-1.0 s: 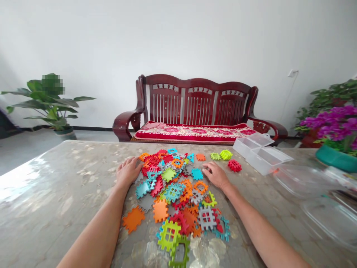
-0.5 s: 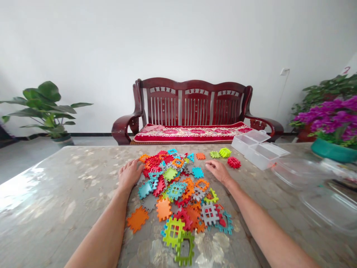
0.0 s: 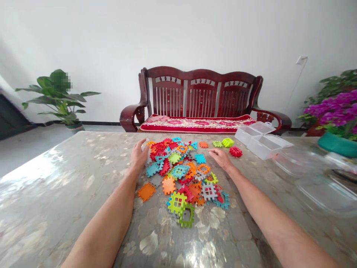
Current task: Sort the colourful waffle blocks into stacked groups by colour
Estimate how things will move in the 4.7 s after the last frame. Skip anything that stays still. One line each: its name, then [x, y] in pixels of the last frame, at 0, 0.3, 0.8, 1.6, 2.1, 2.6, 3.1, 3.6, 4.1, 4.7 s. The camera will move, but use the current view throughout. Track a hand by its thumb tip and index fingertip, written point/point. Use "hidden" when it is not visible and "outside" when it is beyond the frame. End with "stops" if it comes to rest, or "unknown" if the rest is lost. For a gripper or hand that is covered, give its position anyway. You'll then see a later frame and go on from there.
lime four-pane window waffle block: [177, 203] [177, 203] [181, 206] [194, 157] [171, 142] [167, 145] stops
lime arch-opening waffle block: [211, 179] [211, 179] hidden hidden hidden [208, 158] [217, 148] [216, 152] [226, 142] [227, 141]
grey four-pane window waffle block: [209, 191] [209, 191] [210, 191] [208, 162] [191, 150] stops
left hand: [147, 145]/[146, 139] [168, 150]/[170, 145] [183, 224]/[196, 191] [195, 159]/[198, 154] [176, 141]/[174, 136] [144, 145]/[143, 145] [148, 148]/[148, 147] stops
right hand: [210, 153]/[207, 152] [211, 159]/[208, 154] [206, 209]/[202, 175] [210, 163]/[207, 160] [202, 144]/[197, 142] [211, 159]/[210, 150] [222, 152]/[218, 148] [215, 154]/[219, 146] [225, 145]/[230, 137] [227, 142]/[233, 133]

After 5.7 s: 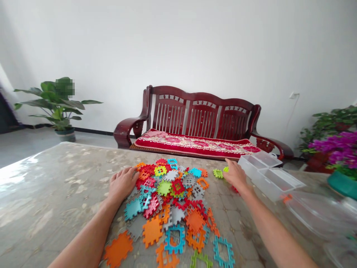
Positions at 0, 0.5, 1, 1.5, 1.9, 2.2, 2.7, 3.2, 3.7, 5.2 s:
grey four-pane window waffle block: [189, 181] [189, 181] [192, 182] [214, 177] [214, 182] [214, 183] [216, 187] [220, 187] [219, 188] hidden
right hand: [226, 172]/[225, 159] [198, 188]/[191, 175] [196, 189]/[191, 185] [211, 177]/[208, 170] [220, 180]/[218, 174] [213, 185]/[214, 179] [217, 190]/[214, 183] [223, 192]/[218, 186] [220, 191]/[216, 185] [210, 185]/[206, 182]

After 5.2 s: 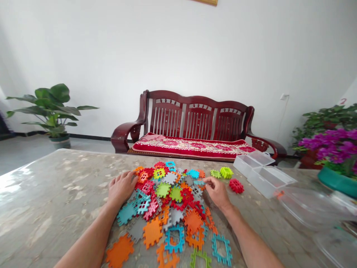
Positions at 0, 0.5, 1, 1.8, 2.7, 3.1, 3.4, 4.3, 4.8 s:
solid green waffle block: [176, 194] [176, 194] [176, 194] [176, 193] [197, 188] [196, 187] [196, 187] [196, 183] [216, 171]
right hand: [207, 185]/[204, 183] [201, 179]/[199, 172] [206, 178]/[200, 178] [179, 202]/[176, 188] [199, 183]/[196, 183] [195, 193]/[195, 180] [196, 192]/[194, 182] [198, 189]/[195, 176] [218, 175]/[214, 165]

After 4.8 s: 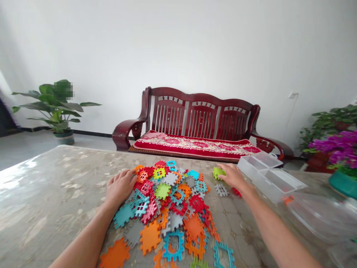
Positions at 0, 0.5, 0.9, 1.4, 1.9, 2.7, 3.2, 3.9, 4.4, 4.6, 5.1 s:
lime four-pane window waffle block: [159, 173] [159, 173] [159, 173] [159, 173] [159, 173] [159, 173] [159, 173] [159, 173] [157, 174] [160, 169] [207, 177]
solid green waffle block: [163, 191] [163, 191] [163, 191] [158, 190] [195, 178] [206, 174] [216, 173] stops
left hand: [136, 175]/[136, 173] [136, 176]/[135, 173] [136, 176]/[136, 173] [136, 176]/[136, 173] [136, 176]/[136, 173] [136, 176]/[136, 173] [136, 176]/[136, 173] [136, 176]/[136, 173] [136, 176]/[136, 172] [136, 176]/[137, 173] [142, 175]/[146, 174]
right hand: [220, 176]/[217, 166] [220, 179]/[215, 168] [199, 180]/[192, 172] [166, 192]/[152, 192] [200, 175]/[195, 170] [204, 180]/[203, 173] [219, 171]/[222, 170] [190, 172]/[186, 166] [160, 177]/[158, 174] [163, 172]/[163, 174] [210, 178]/[207, 170]

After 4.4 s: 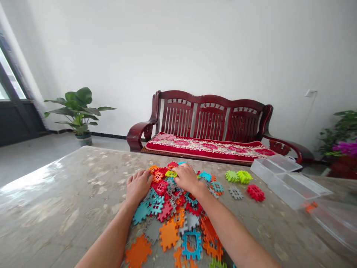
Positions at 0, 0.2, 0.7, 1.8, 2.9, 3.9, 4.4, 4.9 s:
lime four-pane window waffle block: [171, 174] [174, 169] [220, 179] [233, 174] hidden [245, 176] stops
left hand: [151, 175]/[151, 172] [151, 176]/[152, 172] [157, 175]/[160, 174] [157, 175]/[160, 175] [157, 176]/[159, 175] [157, 177]/[160, 176] [158, 180]/[159, 176] [156, 180]/[157, 178]
right hand: [174, 177]/[172, 174] [178, 172]/[177, 174] [224, 180]/[220, 172] [232, 177]/[235, 167] [240, 180]/[230, 163] [218, 183]/[218, 175] [217, 190]/[213, 182] [222, 194]/[217, 191]

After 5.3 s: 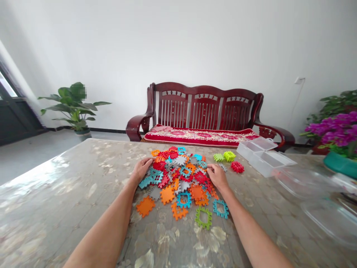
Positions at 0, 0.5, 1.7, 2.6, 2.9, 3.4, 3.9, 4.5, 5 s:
light blue open-frame waffle block: [220, 208] [220, 208] [220, 208] [220, 208] [220, 208] [220, 208] [222, 204] [216, 177] [213, 175]
right hand: [209, 169]/[206, 167] [208, 169]/[205, 168] [208, 169]/[205, 167] [210, 169]/[207, 164] [211, 169]/[208, 163] [217, 180]/[215, 178] [227, 215]/[224, 201] [226, 181]/[217, 174] [215, 179]/[213, 172]

